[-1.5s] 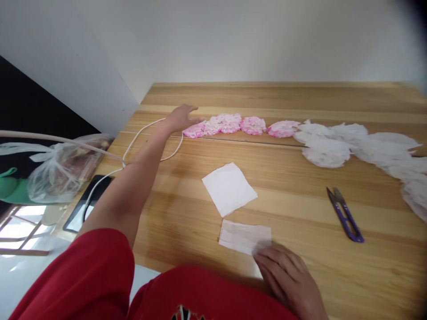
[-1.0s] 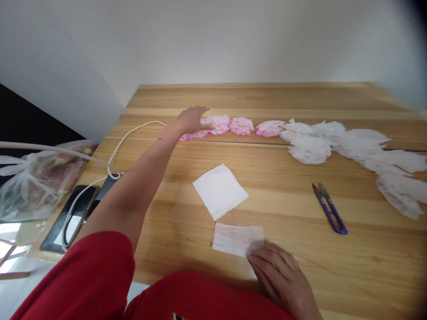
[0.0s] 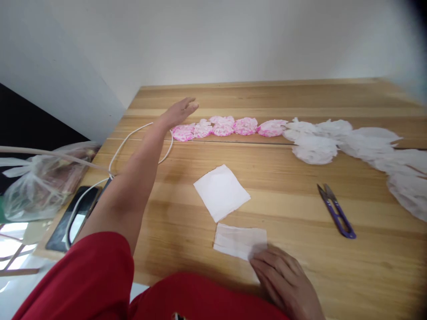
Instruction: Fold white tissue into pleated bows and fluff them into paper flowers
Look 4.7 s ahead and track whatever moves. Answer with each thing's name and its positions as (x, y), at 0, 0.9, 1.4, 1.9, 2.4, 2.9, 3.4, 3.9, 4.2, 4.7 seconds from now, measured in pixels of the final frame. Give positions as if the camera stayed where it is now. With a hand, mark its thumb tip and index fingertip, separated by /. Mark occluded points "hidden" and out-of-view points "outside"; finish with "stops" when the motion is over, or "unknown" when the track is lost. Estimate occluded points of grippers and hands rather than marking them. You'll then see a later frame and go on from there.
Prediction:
left hand: (197, 107)/(196, 99) (220, 130)/(224, 112) (241, 282)/(252, 272) (222, 258)/(228, 252) (218, 250)/(221, 250) (217, 250)/(219, 250) (220, 249)/(220, 250) (217, 243)/(213, 249) (218, 241)/(211, 246) (217, 248)/(219, 251)
right hand: (263, 269)/(252, 262) (263, 267)/(251, 262) (260, 269)/(251, 264) (257, 269)/(250, 259) (261, 270)/(253, 262) (263, 263)/(259, 261) (261, 261)/(261, 260) (259, 255)/(262, 258) (265, 257)/(260, 246) (259, 258)/(252, 256)

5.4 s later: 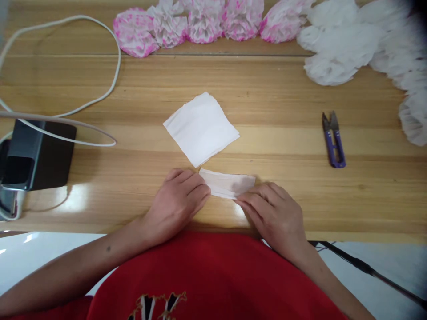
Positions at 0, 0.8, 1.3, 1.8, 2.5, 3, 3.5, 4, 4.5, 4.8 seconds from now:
folded white tissue strip: (227, 185) (226, 187) (227, 187) (231, 188) (236, 189) (223, 195) stops
left hand: (207, 192)/(205, 195) (210, 196)/(207, 199) (211, 193)/(205, 198) (202, 192)/(194, 192) (209, 201)/(208, 201) (199, 204)/(195, 206) (200, 198)/(193, 202) (193, 204)/(197, 206) (197, 201)/(195, 204) (200, 197)/(194, 204)
right hand: (241, 200)/(239, 199) (239, 200)/(236, 202) (241, 199)/(240, 202) (255, 198)/(253, 196) (258, 209)/(253, 206) (248, 208)/(245, 209) (249, 202)/(250, 205) (270, 213)/(255, 209) (252, 210)/(245, 210) (250, 207)/(248, 209)

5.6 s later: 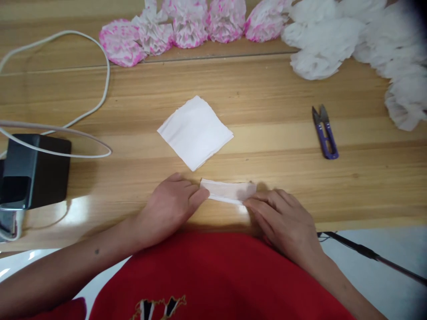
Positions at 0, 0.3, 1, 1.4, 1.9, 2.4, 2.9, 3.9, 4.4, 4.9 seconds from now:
folded white tissue strip: (227, 192) (227, 193) (228, 194) (220, 198) (221, 196) (223, 197) (221, 196) (222, 193) stops
left hand: (201, 197)/(197, 202) (200, 201)/(197, 203) (201, 196)/(198, 200) (197, 205)/(194, 209) (198, 200)/(196, 206) (196, 199)/(192, 206) (195, 211)/(196, 209) (197, 196)/(194, 202) (197, 195)/(192, 203) (194, 203)/(195, 203)
right hand: (259, 205)/(247, 203) (253, 213)/(246, 211) (244, 206)/(238, 208) (243, 204)/(242, 207) (243, 201)/(247, 206) (256, 206)/(243, 204) (256, 208)/(246, 207) (251, 195)/(253, 201) (255, 207)/(238, 204) (252, 203)/(238, 201)

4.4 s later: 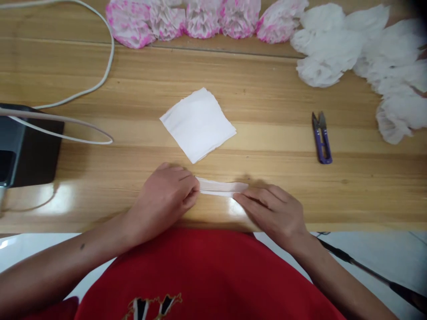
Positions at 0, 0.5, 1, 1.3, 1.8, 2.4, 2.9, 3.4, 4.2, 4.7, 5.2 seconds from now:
left hand: (196, 187)/(190, 195) (192, 195)/(193, 195) (195, 189)/(192, 191) (197, 189)/(192, 194) (197, 180)/(190, 189) (198, 184)/(190, 188) (207, 181)/(200, 186) (204, 196)/(201, 194) (203, 186)/(197, 192) (200, 185)/(194, 192) (232, 197)/(226, 184)
right hand: (252, 203)/(237, 199) (249, 199)/(235, 196) (249, 200)/(239, 197) (250, 199)/(243, 197) (249, 194)/(250, 198) (240, 196)/(237, 196) (243, 196)/(236, 196) (245, 197)/(236, 195) (245, 195)/(243, 198) (238, 201)/(234, 192) (233, 189)/(233, 196)

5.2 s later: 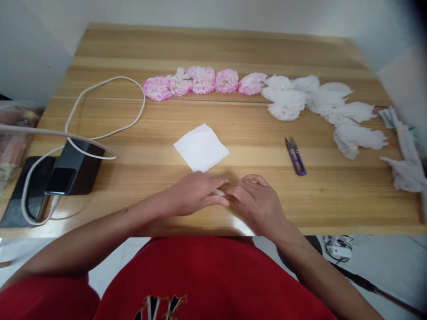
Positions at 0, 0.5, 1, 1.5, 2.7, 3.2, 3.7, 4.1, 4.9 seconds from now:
folded white tissue strip: (220, 192) (229, 151) (234, 143) (221, 138) (245, 146) (236, 155) (235, 149) (255, 172) (239, 146)
left hand: (228, 198)/(224, 191) (234, 153)/(228, 168) (236, 149)/(231, 167) (228, 143)/(208, 152) (235, 151)/(220, 173) (230, 152)/(222, 165) (225, 144)/(214, 161) (236, 155)/(219, 178) (235, 146)/(222, 169)
right hand: (229, 193)/(230, 199) (247, 158)/(226, 141) (249, 147)/(231, 131) (236, 144)/(224, 121) (258, 150)/(244, 144) (246, 162)/(234, 152) (244, 161)/(237, 143) (247, 163)/(234, 141) (259, 152)/(245, 138)

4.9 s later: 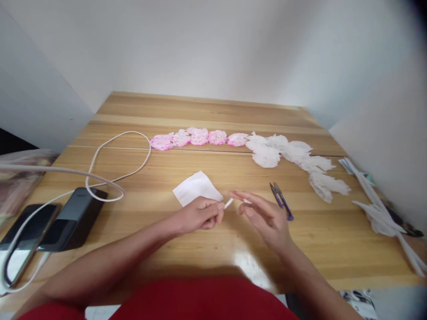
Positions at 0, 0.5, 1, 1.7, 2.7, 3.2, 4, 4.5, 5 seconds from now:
folded white tissue strip: (230, 203) (228, 208) (229, 201) (230, 218) (232, 211) (226, 214) (229, 224) (230, 219) (233, 226)
left hand: (226, 203)/(217, 221) (220, 202)/(212, 218) (216, 205)/(215, 218) (229, 226)/(223, 239) (226, 214)/(217, 232) (217, 210)/(209, 217) (221, 219)/(215, 232) (226, 223)/(217, 237) (228, 236)/(224, 246)
right hand: (245, 209)/(234, 196) (240, 217)/(231, 213) (229, 222)/(218, 217) (247, 212)/(238, 211) (238, 223)/(224, 207) (236, 222)/(232, 220) (238, 232)/(234, 233) (236, 228)/(224, 216) (244, 233)/(230, 225)

